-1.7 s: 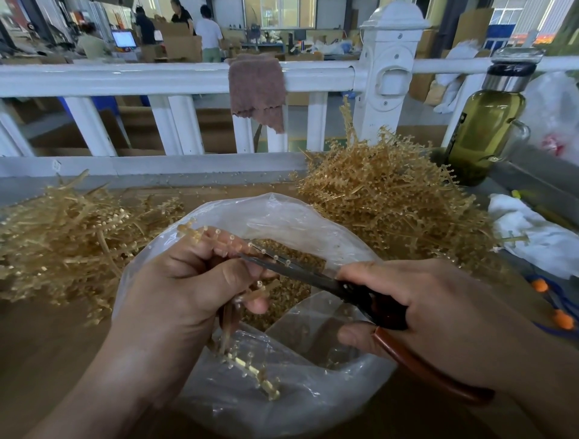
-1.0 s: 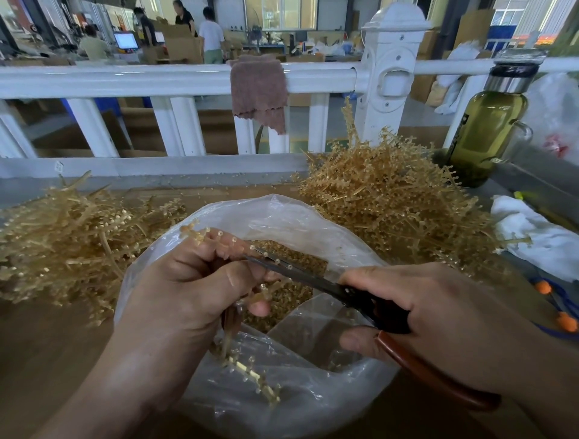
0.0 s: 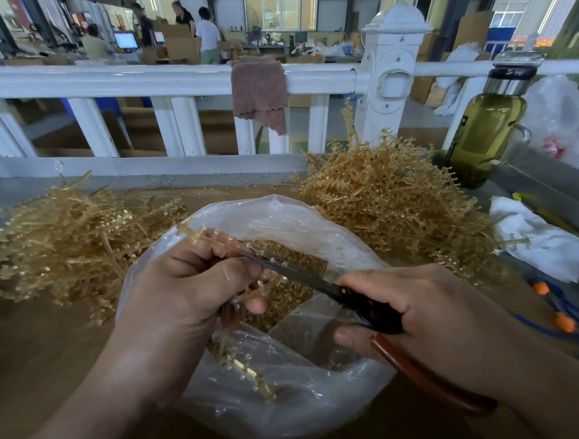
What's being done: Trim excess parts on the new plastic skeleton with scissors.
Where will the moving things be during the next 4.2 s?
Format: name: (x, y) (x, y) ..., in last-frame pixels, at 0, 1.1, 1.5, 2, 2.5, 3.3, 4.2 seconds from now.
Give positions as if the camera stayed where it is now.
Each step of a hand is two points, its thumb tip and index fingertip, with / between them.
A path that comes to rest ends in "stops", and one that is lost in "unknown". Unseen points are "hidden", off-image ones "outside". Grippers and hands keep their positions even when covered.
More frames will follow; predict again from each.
left hand: (256, 272)/(260, 263) (264, 273)/(262, 267) (274, 278)/(265, 268) (264, 272)/(265, 265) (265, 268)/(266, 264) (278, 288)/(262, 268) (266, 280)/(264, 272)
right hand: (333, 338)/(340, 317) (336, 337)/(345, 321) (337, 339)/(333, 306) (338, 338)/(346, 316) (336, 333)/(350, 318) (337, 330)/(345, 319) (336, 337)/(343, 319)

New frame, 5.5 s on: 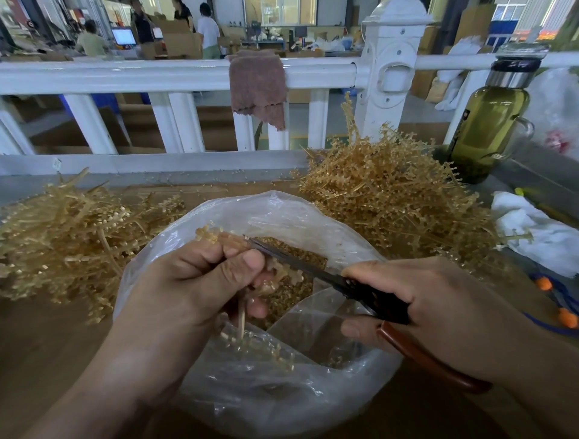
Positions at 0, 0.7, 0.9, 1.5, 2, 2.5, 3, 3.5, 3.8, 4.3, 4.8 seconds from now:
golden branched plastic skeleton: (242, 300) (245, 304) (243, 306) (246, 306) (250, 298) (248, 296) (250, 302) stops
left hand: (273, 261)/(266, 267) (264, 268)/(265, 280) (263, 269)/(264, 280) (258, 251)/(262, 280) (258, 259)/(242, 266) (257, 257)/(235, 262) (265, 269)/(251, 261) (267, 267)/(247, 269) (266, 261)/(251, 271) (258, 262)/(249, 274) (241, 248)/(249, 280)
right hand: (339, 327)/(344, 306) (343, 325)/(352, 313) (340, 324)/(355, 316) (336, 323)/(361, 318) (333, 331)/(339, 307) (344, 333)/(344, 302) (346, 329)/(340, 300) (347, 327)/(349, 308) (348, 326)/(355, 311) (351, 332)/(367, 320) (339, 330)/(352, 313)

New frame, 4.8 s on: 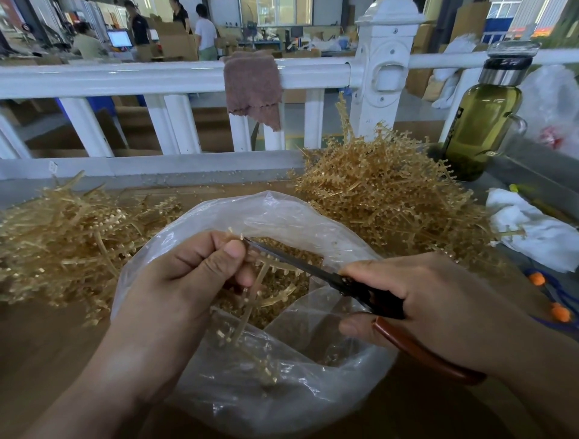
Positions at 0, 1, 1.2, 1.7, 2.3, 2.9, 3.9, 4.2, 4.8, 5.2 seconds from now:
scissors with red-brown handles: (359, 291) (360, 291) (357, 293) (353, 291) (356, 291) (357, 286) (384, 242) (380, 243) (402, 229) (405, 235)
golden branched plastic skeleton: (252, 300) (256, 300) (257, 302) (260, 303) (265, 303) (261, 301) (295, 255) (294, 259) (309, 259) (322, 279)
left hand: (237, 246)/(246, 278) (244, 251)/(250, 282) (241, 250)/(254, 278) (242, 248)/(258, 281) (246, 249)/(262, 289) (243, 242)/(254, 284) (318, 298)/(307, 275) (311, 290)/(289, 268) (314, 293)/(287, 245) (314, 283)/(302, 267)
right hand: (335, 325)/(348, 308) (338, 315)/(355, 309) (335, 321)/(353, 312) (329, 320)/(342, 304) (330, 315)/(355, 310) (327, 312)/(339, 303) (335, 261)/(345, 221) (337, 267)/(344, 221) (356, 247)/(363, 207) (355, 254)/(363, 207)

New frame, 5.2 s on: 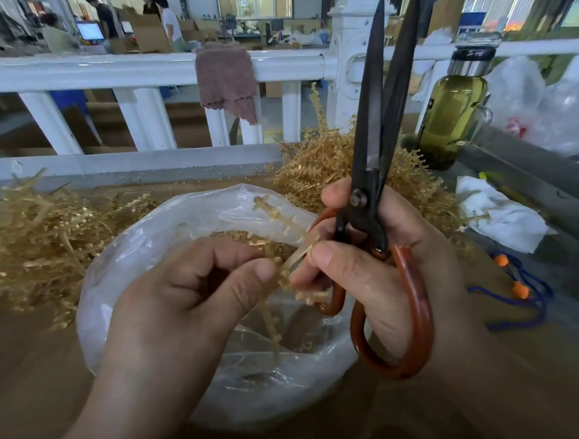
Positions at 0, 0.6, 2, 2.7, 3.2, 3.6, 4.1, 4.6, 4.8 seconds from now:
scissors with red-brown handles: (362, 221) (354, 221) (318, 278) stops
golden branched plastic skeleton: (284, 267) (274, 257) (191, 216) (193, 222) (196, 220) (194, 220) (190, 217) (199, 219) (199, 219)
left hand: (274, 271)/(268, 257) (279, 285)/(260, 275) (178, 224)/(172, 233) (180, 228)/(179, 237) (180, 228)/(181, 237) (179, 227)/(181, 236) (175, 224)/(175, 237) (183, 227)/(182, 239) (183, 227)/(182, 240)
right hand: (315, 241)/(321, 195) (307, 243)/(314, 201) (296, 321)/(297, 280) (297, 313)/(299, 282) (300, 314)/(311, 294) (298, 310)/(321, 297) (293, 312)/(311, 289) (296, 310)/(302, 275) (296, 308)/(300, 273)

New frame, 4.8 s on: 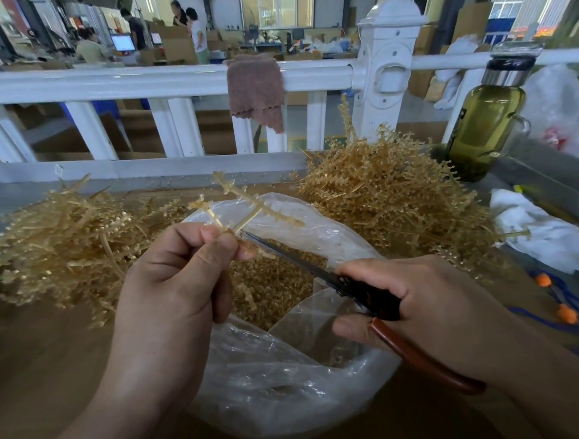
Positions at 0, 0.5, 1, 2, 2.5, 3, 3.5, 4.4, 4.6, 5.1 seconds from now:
golden branched plastic skeleton: (238, 228) (242, 229) (242, 229) (244, 231) (243, 239) (243, 239) (253, 245) (254, 248) (253, 247) (263, 255)
left hand: (223, 236)/(221, 249) (229, 240)/(229, 250) (229, 241)/(231, 249) (229, 242)/(234, 249) (231, 236)/(232, 256) (231, 239)/(236, 249) (242, 243)/(249, 254) (242, 245)/(250, 256) (240, 244)/(251, 257) (231, 237)/(243, 254)
right hand: (335, 323)/(334, 285) (333, 322)/(349, 305) (332, 326)/(352, 310) (336, 322)/(355, 303) (336, 323)/(350, 302) (337, 328)/(348, 301) (336, 322)/(356, 309) (339, 315)/(358, 313) (338, 315)/(364, 316) (331, 320)/(348, 309)

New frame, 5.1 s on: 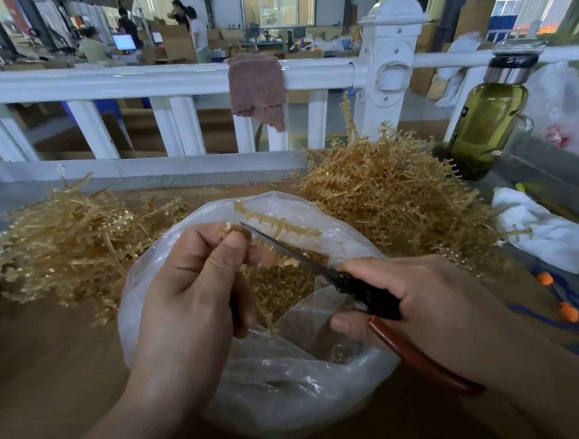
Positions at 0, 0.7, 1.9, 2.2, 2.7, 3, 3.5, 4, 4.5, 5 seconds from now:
scissors with red-brown handles: (356, 287) (357, 287) (354, 288) (356, 289) (355, 291) (358, 270) (370, 252) (381, 249) (405, 228) (352, 284)
golden branched plastic skeleton: (264, 253) (271, 261) (279, 267) (280, 267) (278, 268) (284, 268) (308, 282) (308, 288) (315, 260) (219, 208)
left hand: (233, 235)/(244, 252) (235, 238)/(262, 262) (242, 240)/(267, 264) (242, 241)/(268, 267) (248, 234)/(264, 270) (249, 240)/(268, 278) (276, 246)/(292, 275) (280, 252)/(278, 250) (318, 285)/(301, 287) (207, 224)/(214, 234)
right hand: (332, 317)/(349, 306) (336, 318)/(341, 299) (332, 317)/(344, 304) (331, 318)/(354, 311) (326, 324)/(350, 315) (339, 307)/(320, 266) (325, 285)/(336, 232) (335, 279)/(346, 232) (356, 249)/(371, 206) (336, 324)/(311, 269)

